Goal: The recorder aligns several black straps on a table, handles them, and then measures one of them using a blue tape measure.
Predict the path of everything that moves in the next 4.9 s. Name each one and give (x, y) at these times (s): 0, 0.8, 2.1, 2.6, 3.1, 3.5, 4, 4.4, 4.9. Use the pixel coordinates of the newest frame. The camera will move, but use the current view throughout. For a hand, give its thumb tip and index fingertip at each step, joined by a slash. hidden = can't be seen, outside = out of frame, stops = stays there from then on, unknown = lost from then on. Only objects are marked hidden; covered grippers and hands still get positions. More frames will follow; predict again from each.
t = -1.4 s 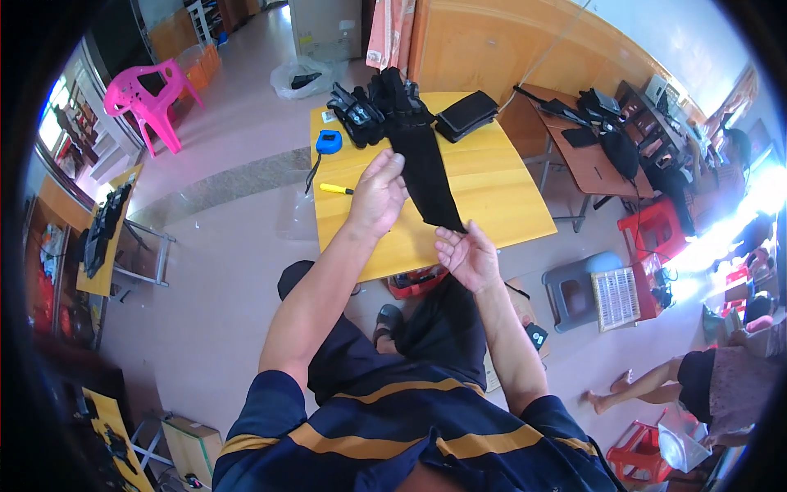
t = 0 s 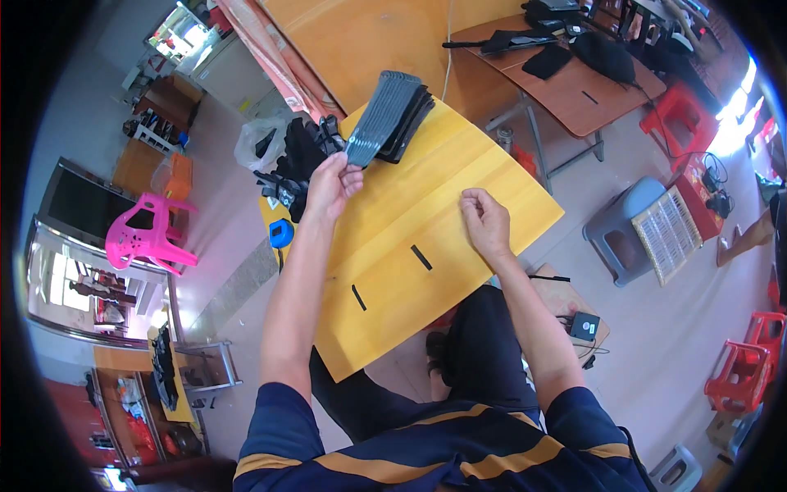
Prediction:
left hand: (343, 159)/(353, 161) (359, 135)/(365, 138) (372, 225)/(387, 227) (451, 408)/(455, 405) (397, 481)/(389, 449) outside outside (383, 427)/(382, 419) (392, 425)/(391, 419)
right hand: (465, 203)/(466, 196) (463, 205)/(464, 200) (481, 199)/(477, 192) (521, 290)/(518, 285) (523, 299)/(519, 293) (484, 333)/(477, 328) (482, 316)/(479, 311) unknown

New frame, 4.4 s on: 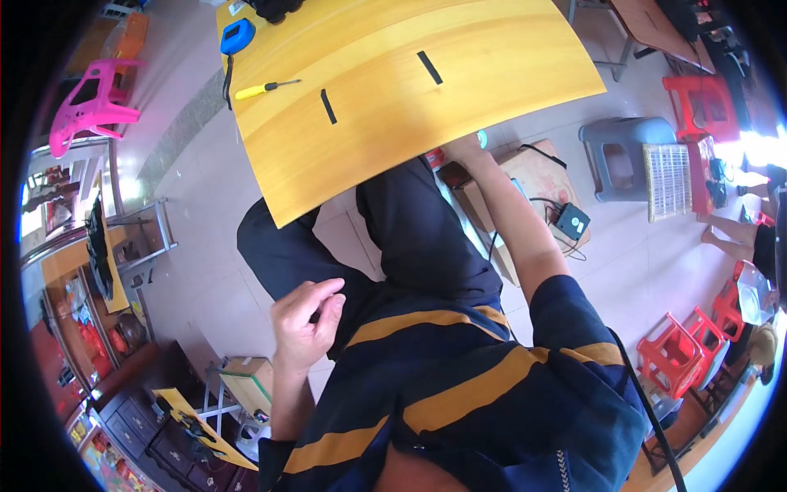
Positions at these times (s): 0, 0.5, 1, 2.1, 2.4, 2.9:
small clear plastic cup: hidden hidden hidden (431, 252) (405, 263) (370, 277)
left hand: (339, 296)/(339, 285) (343, 292)/(342, 284) (351, 291)/(349, 284) (445, 267)/(438, 230) (420, 273)/(404, 235) (389, 283)/(364, 254)

